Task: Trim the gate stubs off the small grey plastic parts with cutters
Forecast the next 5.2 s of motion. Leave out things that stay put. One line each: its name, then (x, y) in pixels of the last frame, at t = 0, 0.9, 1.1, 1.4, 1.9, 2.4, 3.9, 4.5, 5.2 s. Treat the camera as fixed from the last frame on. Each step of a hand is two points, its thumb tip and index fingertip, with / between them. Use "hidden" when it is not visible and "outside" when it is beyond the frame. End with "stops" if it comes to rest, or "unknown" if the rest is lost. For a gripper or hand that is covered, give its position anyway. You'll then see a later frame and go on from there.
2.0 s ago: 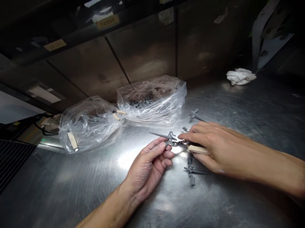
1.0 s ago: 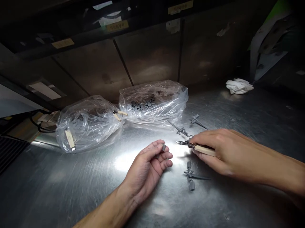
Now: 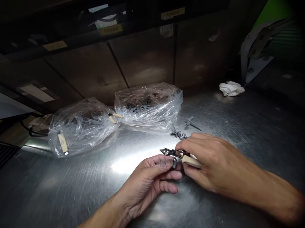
cutters with cream handles: (182, 158) (187, 158) (187, 159) (188, 160) (187, 156) (186, 160) stops
grey plastic sprue: (176, 160) (174, 149) (174, 149) (173, 150) (173, 147) (170, 153) (163, 147) (164, 149) (165, 150)
left hand: (176, 163)/(177, 161) (166, 156)/(166, 147) (168, 157)/(166, 149) (168, 157)/(167, 150) (167, 156)/(166, 148) (161, 143)/(160, 157) (165, 152)/(165, 150) (166, 152)/(166, 152) (165, 154)/(163, 155)
right hand: (184, 158)/(180, 159) (191, 161)/(187, 163) (191, 161)/(187, 162) (193, 157)/(191, 163) (190, 157)/(190, 163) (187, 161)/(173, 157) (186, 158)/(176, 153) (186, 156)/(177, 154) (186, 157)/(177, 157)

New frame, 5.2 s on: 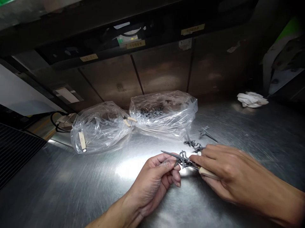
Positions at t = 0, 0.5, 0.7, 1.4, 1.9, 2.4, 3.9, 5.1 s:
cutters with cream handles: (200, 169) (226, 144) (216, 137) (210, 168) (209, 171) (198, 167) stops
grey plastic sprue: (181, 158) (187, 152) (187, 152) (187, 152) hidden hidden hidden hidden
grey plastic sprue: hidden (224, 169) (224, 169) (195, 172) (182, 152) (186, 157) (183, 153) (183, 154)
left hand: (183, 162)/(179, 163) (169, 153)/(174, 154) (170, 153)/(174, 160) (193, 173)/(195, 183) (173, 156)/(176, 153) (175, 158)/(176, 153) (175, 159)/(172, 153) (176, 161)/(174, 155)
right hand: (202, 168)/(192, 166) (218, 150)/(212, 151) (209, 144)/(206, 140) (203, 168)/(194, 168) (209, 179)/(201, 176) (196, 173)/(194, 175) (203, 171)/(196, 170) (201, 165)/(203, 171)

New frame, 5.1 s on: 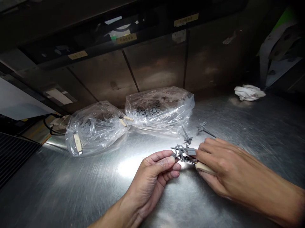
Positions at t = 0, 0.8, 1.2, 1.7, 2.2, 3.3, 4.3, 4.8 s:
cutters with cream handles: (197, 165) (198, 150) (190, 155) (196, 164) (201, 151) (200, 163) (200, 166) (203, 157)
grey plastic sprue: (181, 151) (182, 151) (182, 155) (183, 161) (183, 154) (178, 153) (180, 155) (183, 152)
handful of small grey plastic parts: hidden (164, 163) (163, 164) (163, 173) (170, 180) hidden hidden (175, 159)
left hand: (173, 159)/(172, 153) (165, 152)/(169, 151) (164, 153)/(169, 156) (172, 158)/(176, 156) (187, 165)/(186, 173) (187, 164)/(178, 158) (184, 163)/(179, 161) (182, 162)/(177, 154)
right hand: (200, 162)/(201, 169) (192, 152)/(188, 151) (191, 159)/(185, 153) (192, 167)/(174, 157) (191, 158)/(181, 151) (202, 165)/(196, 168) (201, 164)/(192, 162) (202, 157)/(190, 159)

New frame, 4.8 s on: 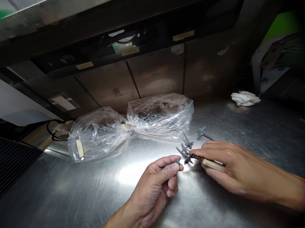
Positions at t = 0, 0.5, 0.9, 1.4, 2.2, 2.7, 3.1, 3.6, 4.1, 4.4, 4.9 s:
cutters with cream handles: (204, 161) (227, 140) (220, 153) (203, 169) (208, 169) (207, 172) (207, 173) (206, 174) (206, 170) (203, 159) (194, 161)
grey plastic sprue: hidden (225, 164) (224, 167) (195, 174) (187, 159) (190, 162) (190, 162) (189, 163) (187, 162) (185, 176) (182, 167)
handful of small grey plastic parts: (177, 163) (175, 177) (172, 188) (178, 204) (172, 183) (170, 188) (170, 190) (169, 188) (172, 185) (171, 182) (159, 171)
left hand: (184, 166)/(179, 158) (184, 167)/(181, 158) (182, 164)/(181, 178) (199, 182)/(202, 199) (184, 164)/(185, 172) (187, 167)/(184, 176) (185, 168)/(182, 178) (186, 168)/(182, 178) (183, 165)/(180, 174) (179, 165)/(180, 171) (162, 155)/(167, 158)
right hand: (203, 161)/(192, 163) (227, 149)/(225, 149) (229, 165)/(230, 167) (198, 176)/(191, 172) (212, 175)/(200, 176) (211, 175)/(205, 177) (212, 168)/(214, 176) (211, 170)/(213, 179) (210, 171)/(204, 176) (195, 169)/(203, 173) (192, 171)/(190, 171)

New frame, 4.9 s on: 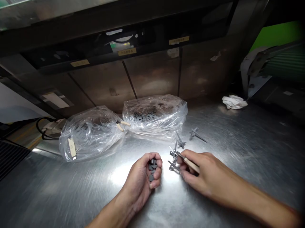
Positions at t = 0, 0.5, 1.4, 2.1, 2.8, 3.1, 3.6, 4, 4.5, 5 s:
cutters with cream handles: (186, 160) (188, 163) (192, 169) (192, 169) (191, 171) (189, 168) (196, 170) (194, 174) (192, 171) (190, 171)
grey plastic sprue: (174, 166) (176, 157) (173, 156) (173, 156) (173, 158) (174, 156) (175, 157) (174, 156) (173, 156) (174, 163)
handful of small grey plastic parts: (152, 170) (160, 183) (158, 181) (158, 181) (156, 182) (158, 180) (159, 181) (159, 181) (159, 181) (161, 180)
left hand: (156, 154)/(160, 157) (172, 162)/(174, 169) (177, 166)/(170, 160) (177, 166)/(170, 160) (176, 165)/(169, 162) (174, 163)/(170, 160) (175, 163)/(171, 161) (176, 163)/(171, 160) (176, 164)/(170, 160) (178, 165)/(170, 162)

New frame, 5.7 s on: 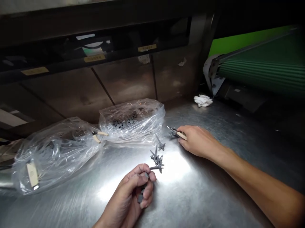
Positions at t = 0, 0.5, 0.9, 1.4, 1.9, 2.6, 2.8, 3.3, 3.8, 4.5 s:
cutters with cream handles: (178, 133) (169, 164) (177, 168) (171, 171) (170, 172) (168, 174) (168, 172) (171, 157) (159, 167) (162, 175)
grey plastic sprue: (173, 134) (151, 166) (149, 167) (149, 164) (150, 163) (151, 166) (152, 165) (153, 166) (146, 171) (147, 173)
handful of small grey plastic parts: (142, 190) (138, 199) (135, 196) (136, 196) (136, 197) (136, 196) (138, 195) (137, 185) (130, 182) hidden
left hand: (151, 174)/(150, 174) (150, 169)/(155, 174) (148, 166)/(149, 171) (147, 169)/(153, 166) (149, 170)/(151, 175) (146, 171)/(151, 167) (146, 169)/(149, 164) (138, 166)/(142, 170) (134, 161)/(139, 161) (148, 164)/(147, 185)
right hand: (182, 138)/(178, 136) (163, 165)/(158, 169) (174, 170)/(164, 172) (174, 173)/(167, 175) (174, 170)/(166, 171) (170, 168)/(172, 176) (170, 167)/(172, 175) (164, 161)/(164, 167) (153, 172)/(154, 169) (161, 174)/(154, 176)

